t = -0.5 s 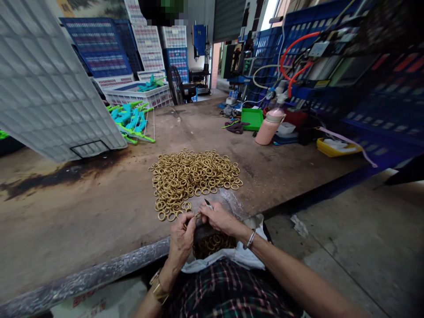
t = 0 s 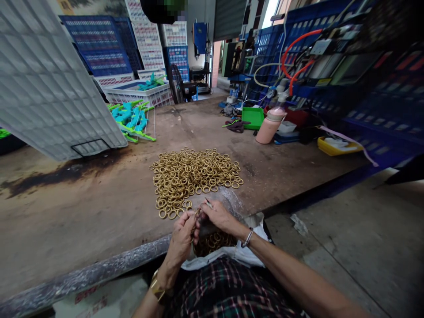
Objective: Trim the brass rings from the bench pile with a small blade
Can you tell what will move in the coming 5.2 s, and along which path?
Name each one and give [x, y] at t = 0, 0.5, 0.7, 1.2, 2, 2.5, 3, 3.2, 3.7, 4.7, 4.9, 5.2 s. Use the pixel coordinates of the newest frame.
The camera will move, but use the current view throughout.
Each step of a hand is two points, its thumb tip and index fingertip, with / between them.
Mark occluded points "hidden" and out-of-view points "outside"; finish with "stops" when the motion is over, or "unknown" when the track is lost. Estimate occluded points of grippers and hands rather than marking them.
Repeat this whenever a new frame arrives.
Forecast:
small blade with white handle: [209, 204] [202, 217] [202, 218] [202, 214] [193, 196] [204, 194] [204, 200] [205, 199] [201, 211] [192, 209] [194, 210] [214, 207]
brass ring: [198, 213] [197, 217] [197, 218] [198, 222] hidden hidden hidden hidden hidden hidden hidden hidden
brass ring: hidden hidden hidden hidden [189, 202] [196, 203] [197, 210] [198, 210] [196, 211] hidden hidden hidden
handful of brass rings: hidden hidden hidden hidden [179, 237] hidden hidden hidden hidden [198, 257] hidden hidden
left hand: [197, 214]/[198, 219] [197, 215]/[197, 222] [197, 216]/[196, 224] [201, 222]/[200, 232] [184, 219]/[184, 220] [194, 209]/[197, 201] [196, 206]/[199, 212] [196, 207]/[198, 214] [195, 208]/[197, 218] [201, 244]/[200, 243] [200, 244]/[197, 244] [204, 249]/[201, 246]
right hand: [201, 207]/[202, 216] [206, 222]/[200, 220] [205, 221]/[200, 219] [206, 216]/[203, 215] [194, 198]/[191, 197] [198, 200]/[197, 199] [196, 203]/[199, 209] [198, 201]/[200, 210] [204, 215]/[199, 214] [193, 214]/[191, 207] [198, 212]/[193, 208] [208, 210]/[206, 212]

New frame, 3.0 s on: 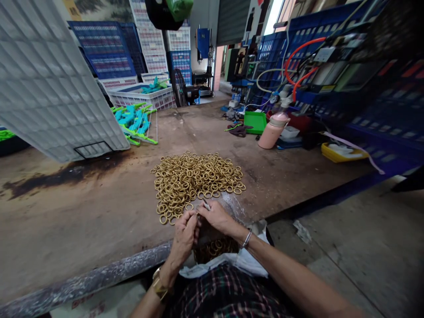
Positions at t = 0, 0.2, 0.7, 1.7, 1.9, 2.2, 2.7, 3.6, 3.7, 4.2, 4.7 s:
small blade with white handle: [206, 206] [207, 205] [202, 217] [193, 215] [195, 216] [216, 213] [220, 221] [212, 230] [208, 236] [206, 236] [194, 206]
brass ring: hidden hidden hidden hidden hidden [207, 221] [212, 238] [204, 233] [204, 232] [203, 231] [196, 237]
left hand: [197, 213]/[200, 219] [197, 214]/[200, 220] [196, 215]/[198, 224] [202, 252]/[200, 251] [201, 252]/[197, 252] [205, 257]/[202, 254] [212, 246]/[212, 237] [204, 235]/[203, 241] [204, 234]/[203, 238] [204, 232]/[201, 239] [196, 234]/[197, 238]
right hand: [198, 209]/[201, 216] [200, 207]/[201, 216] [206, 221]/[200, 220] [194, 220]/[193, 213] [199, 218]/[194, 213] [209, 217]/[207, 218] [213, 234]/[212, 233] [209, 231]/[206, 237] [210, 238]/[206, 239] [208, 237]/[203, 234] [195, 209]/[195, 205]

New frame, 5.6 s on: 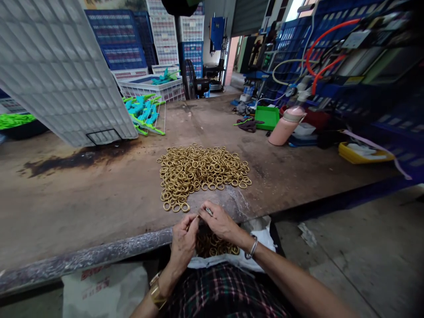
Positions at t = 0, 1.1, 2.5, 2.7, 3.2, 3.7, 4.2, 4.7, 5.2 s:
small blade with white handle: [209, 211] [202, 220] [208, 208] [209, 205] [206, 212] [203, 210] [208, 188] [208, 201] [209, 204]
right hand: [200, 211]/[201, 216] [206, 222]/[201, 220] [202, 207]/[200, 208] [201, 204]/[202, 209] [206, 213]/[202, 213] [209, 210]/[205, 208] [206, 188]/[209, 186] [198, 202]/[202, 205] [196, 209]/[201, 213]

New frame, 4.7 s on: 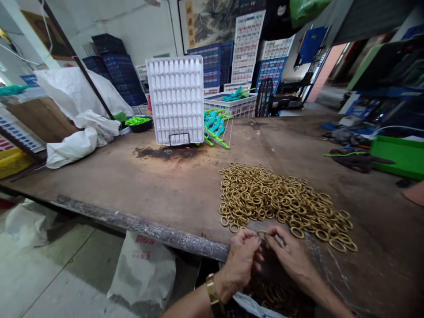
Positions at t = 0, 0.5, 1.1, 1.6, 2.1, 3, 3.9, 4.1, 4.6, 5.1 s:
small blade with white handle: [279, 239] [282, 245] [280, 246] [270, 253] [267, 252] [293, 238] [282, 246] [282, 247] [289, 245] [271, 254]
brass ring: [262, 235] [262, 241] [266, 245] [269, 247] [268, 246] hidden hidden hidden hidden hidden
brass ring: hidden hidden hidden hidden hidden [287, 240] [270, 246] stops
left hand: [262, 237]/[258, 239] [261, 238]/[259, 245] [269, 246]/[266, 256] [269, 246]/[266, 255] [273, 250]/[266, 259] [265, 250]/[259, 245] [280, 252]/[265, 246] [279, 251]/[269, 251] [272, 247]/[269, 252] [272, 246]/[267, 251]
right hand: [266, 234]/[269, 239] [263, 241]/[267, 249] [268, 242]/[267, 249] [274, 258]/[266, 252] [276, 256]/[268, 248] [296, 243]/[291, 236] [271, 244]/[272, 251] [274, 246]/[274, 253] [278, 241]/[270, 245] [275, 258]/[266, 251]

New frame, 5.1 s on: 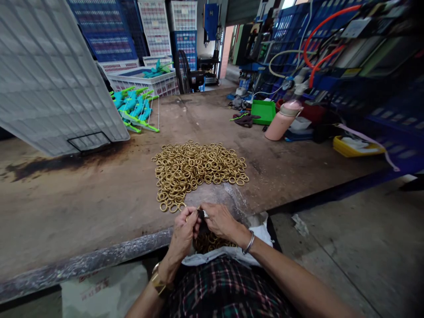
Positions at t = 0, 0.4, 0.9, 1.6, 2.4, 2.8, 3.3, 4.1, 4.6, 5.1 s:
small blade with white handle: [204, 214] [201, 213] [218, 182] [209, 209] [210, 205] [207, 215] [204, 217] [196, 184] [206, 187] [209, 193]
handful of brass rings: hidden hidden [193, 229] [194, 229] [196, 229] [193, 230] [190, 232] [185, 235] [184, 221] [188, 216]
left hand: [198, 210]/[198, 215] [199, 211]/[197, 220] [196, 213]/[197, 217] [197, 209]/[198, 213] [198, 213]/[199, 222] [196, 214]/[196, 221] [197, 217]/[198, 225] [190, 219]/[190, 216] [186, 206]/[184, 208] [191, 199]/[193, 198]
right hand: [207, 215]/[201, 214] [207, 213]/[202, 209] [220, 184]/[219, 181] [203, 209]/[201, 211] [201, 208]/[202, 213] [204, 217]/[200, 219] [207, 223]/[200, 220] [197, 186]/[194, 180] [199, 189]/[201, 190] [197, 195]/[200, 195]

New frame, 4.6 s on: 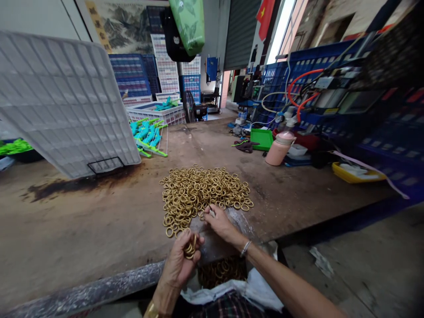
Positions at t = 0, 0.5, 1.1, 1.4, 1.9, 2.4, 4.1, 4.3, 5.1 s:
small blade with white handle: [212, 212] [215, 218] [211, 222] [212, 219] [213, 218] [209, 233] [249, 202] [238, 198] [214, 207]
brass ring: [202, 216] [203, 221] [201, 231] [202, 228] [204, 228] [205, 231] hidden hidden hidden
handful of brass rings: [191, 247] [195, 242] [188, 234] [189, 234] [192, 236] [193, 237] hidden hidden hidden
left hand: [193, 231]/[191, 234] [197, 224]/[199, 222] [200, 225]/[198, 232] [203, 227]/[202, 229] [205, 228]/[205, 235] [205, 229]/[203, 237] unknown
right hand: [205, 214]/[206, 215] [203, 219]/[206, 220] [202, 223]/[204, 227] [203, 220]/[205, 226] [205, 221]/[207, 229] [213, 238]/[206, 233] [246, 202]/[248, 193] [236, 197]/[238, 189] [211, 209]/[211, 197]

